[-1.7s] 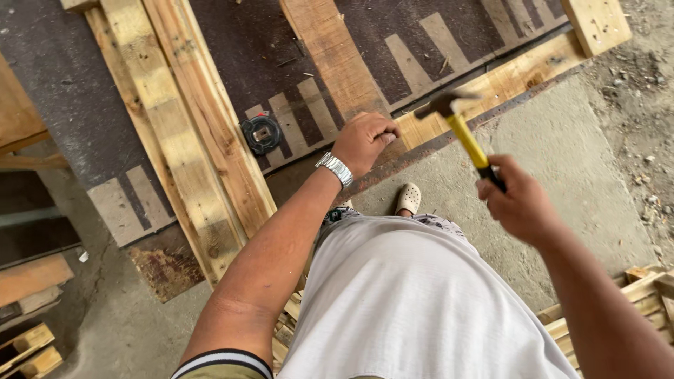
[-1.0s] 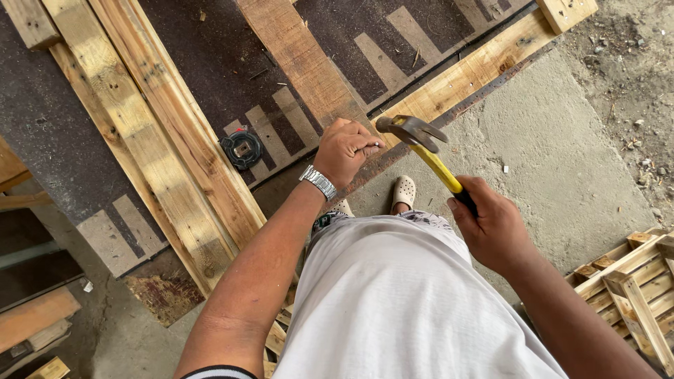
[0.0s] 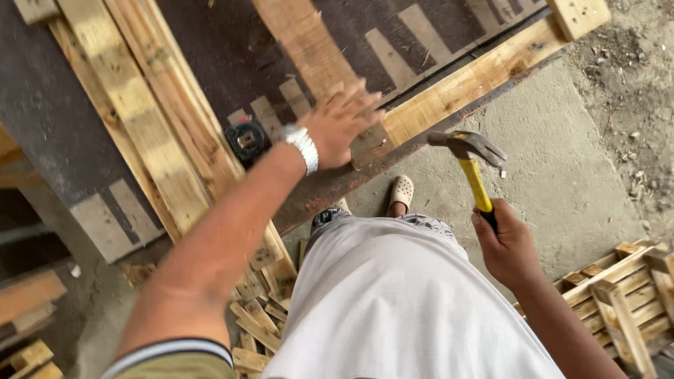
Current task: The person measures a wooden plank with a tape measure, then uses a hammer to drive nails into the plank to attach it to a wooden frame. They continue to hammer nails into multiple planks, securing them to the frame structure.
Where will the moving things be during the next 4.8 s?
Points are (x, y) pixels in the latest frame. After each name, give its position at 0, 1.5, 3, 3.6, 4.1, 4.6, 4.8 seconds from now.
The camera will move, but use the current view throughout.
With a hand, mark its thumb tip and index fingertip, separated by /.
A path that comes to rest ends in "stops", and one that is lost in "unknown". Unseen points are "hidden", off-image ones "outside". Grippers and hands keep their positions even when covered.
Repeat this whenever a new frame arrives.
yellow-handled claw hammer: (474, 181) (439, 176) (422, 176) (426, 178) (460, 146) (408, 53) (408, 68)
reddish-brown plank: (307, 47) (311, 48) (313, 53) (312, 59) (282, 13) stops
left hand: (345, 150)/(383, 112) (350, 160)/(384, 109) (349, 161)/(383, 111) (343, 152)/(378, 105) (308, 172)/(305, 168) (255, 131)/(251, 114) (213, 33)/(219, 31)
right hand: (474, 218)/(477, 217) (463, 215)/(471, 222) (457, 210)/(463, 217) (440, 208)/(448, 219) (472, 174)/(477, 182) (437, 94)/(440, 78) (437, 96)/(442, 81)

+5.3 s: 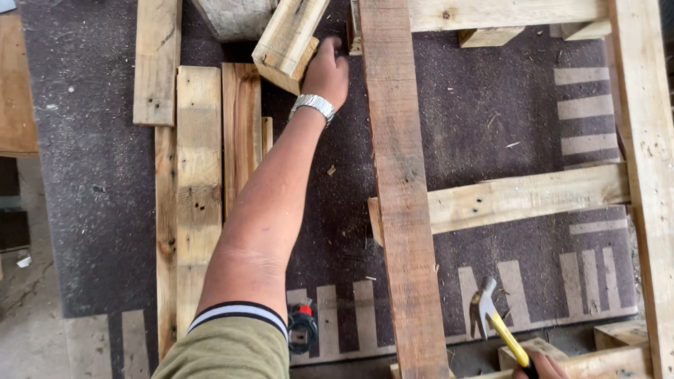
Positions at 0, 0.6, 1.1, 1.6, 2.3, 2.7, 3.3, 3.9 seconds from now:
yellow-handled claw hammer: (505, 335) (511, 312) (485, 292) (485, 292) (485, 292) (551, 322) (643, 332) outside
reddish-brown plank: (401, 189) (401, 189) (424, 201) (436, 216) (438, 199) (441, 188) (435, 191) (442, 182)
left hand: (345, 47)/(337, 29) outside (371, 15)/outside (374, 16)/outside (388, 9)/outside (390, 10)/outside (389, 9)/outside (388, 5)/outside
right hand: (516, 354)/(516, 338) (531, 348)/(540, 324) (375, 163)/(417, 79) (385, 156)/(411, 71) (433, 156)/(457, 109) (561, 312)/(561, 287) (653, 341)/(657, 329) outside

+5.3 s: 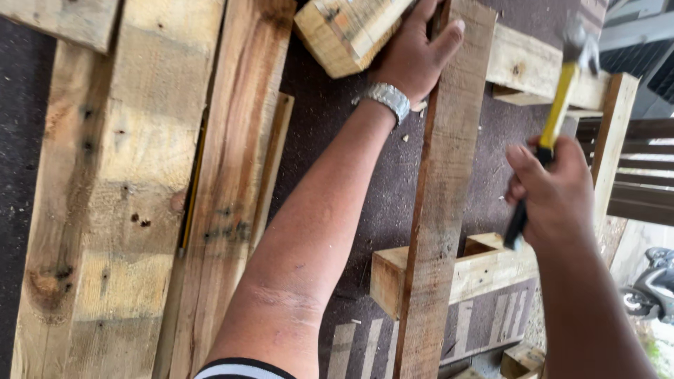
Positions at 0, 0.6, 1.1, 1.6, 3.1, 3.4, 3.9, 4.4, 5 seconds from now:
yellow-handled claw hammer: (558, 107) (505, 87) (508, 87) (528, 96) (568, 97) (548, 92) outside (620, 215) (556, 67)
reddish-brown plank: (435, 232) (435, 238) (433, 239) (421, 251) (428, 249) (428, 249) (425, 242) (418, 239) (422, 236)
left hand: (481, 11)/outside (420, 48)/(420, 9) (448, 53)/(461, 51) (481, 2)/(484, 11) (456, 3)/outside (432, 92)/(382, 56) (454, 121)/(414, 116) (449, 120)/(408, 116) (457, 120)/(413, 113)
right hand: (511, 151)/(529, 146) (462, 125)/(488, 125) (457, 125)/(486, 126) (440, 128)/(477, 133) (484, 151)/(476, 155) (470, 150)/(465, 152) (630, 130)/(611, 120) (496, 150)/(494, 148) (493, 142)/(492, 149)

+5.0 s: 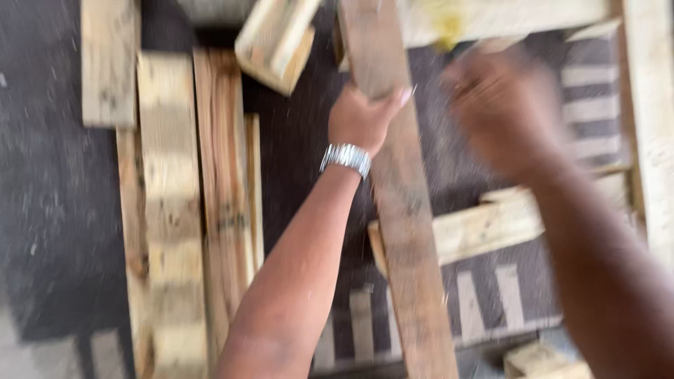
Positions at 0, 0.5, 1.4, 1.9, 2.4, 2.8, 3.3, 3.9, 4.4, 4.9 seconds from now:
yellow-handled claw hammer: (447, 21) (555, 69) (504, 282) (470, 209) (499, 50) (452, 45) (424, 50) (454, 36) (546, 150) (418, 62)
metal nail: hidden hidden hidden hidden (371, 5) (371, 8) (368, 10) (364, 16) stops
left hand: (410, 93)/(380, 100) (409, 87)/(376, 103) (339, 257)/(341, 249) outside/(361, 8) (367, 4)/outside (368, 9)/(372, 2) (369, 13)/outside (385, 107)/(382, 107) (387, 110)/(380, 134) (381, 107)/(381, 112)
right hand: (455, 102)/(460, 108) (465, 82)/(454, 97) (506, 326)/(497, 339) (473, 260)/(469, 276) (486, 120)/(480, 129) (448, 101)/(454, 110) (453, 126)/(456, 138) (479, 117)/(479, 123) (469, 103)/(473, 113) (461, 98)/(465, 112)

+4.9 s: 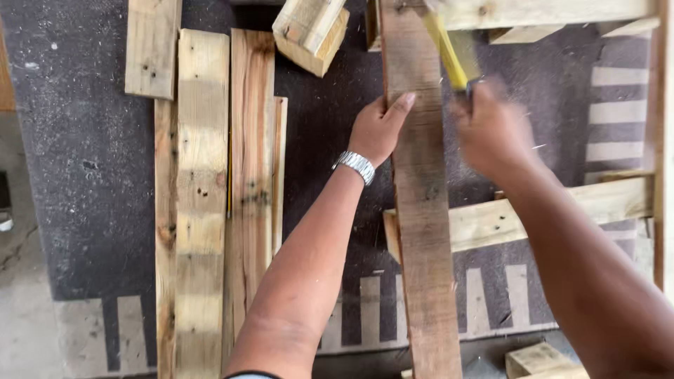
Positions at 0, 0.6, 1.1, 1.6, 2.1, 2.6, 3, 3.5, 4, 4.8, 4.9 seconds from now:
yellow-handled claw hammer: (449, 55) (634, 22) (481, 82) (581, 325) outside outside outside outside outside outside outside
reddish-brown plank: (420, 195) (420, 191) (415, 185) (388, 191) (388, 191) (388, 191) (388, 191) (388, 191) (402, 208) (411, 216) (411, 212)
metal nail: hidden hidden hidden hidden (402, 361) outside outside (426, 376) (424, 367) (424, 367) hidden
left hand: (409, 96)/(407, 103) (413, 95)/(405, 109) (406, 97)/(391, 109) (375, 235)/(369, 217) (402, 378)/(409, 365) outside outside outside (418, 320)/(398, 292) (423, 314)/(403, 280) (426, 313)/(401, 275)
right hand: (488, 92)/(491, 106) (504, 59)/(498, 90) (483, 112)/(498, 132) (579, 362)/(574, 378) outside outside outside outside outside outside outside

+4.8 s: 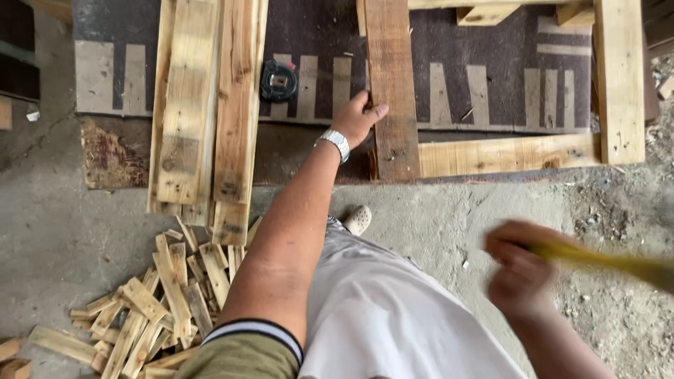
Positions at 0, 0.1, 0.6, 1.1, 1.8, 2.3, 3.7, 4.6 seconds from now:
yellow-handled claw hammer: (600, 260) (421, 197) (467, 178) (474, 220) (429, 224) (426, 233) (363, 83) (364, 64)
reddish-brown plank: (391, 68) (391, 64) (388, 68) (380, 39) (384, 16) (384, 16) (389, 15) (387, 21)
left hand: (390, 105)/(377, 97) (393, 105)/(375, 92) (390, 107)/(377, 99) (386, 114)/(377, 108) (381, 45)/outside (387, 47)/outside outside outside
right hand: (473, 219)/(468, 221) (444, 226)/(448, 231) (467, 222)/(472, 225) (445, 221)/(454, 220) (424, 251)/(431, 263) (425, 256)/(435, 270) (351, 95)/(346, 101) (356, 75)/(353, 80)

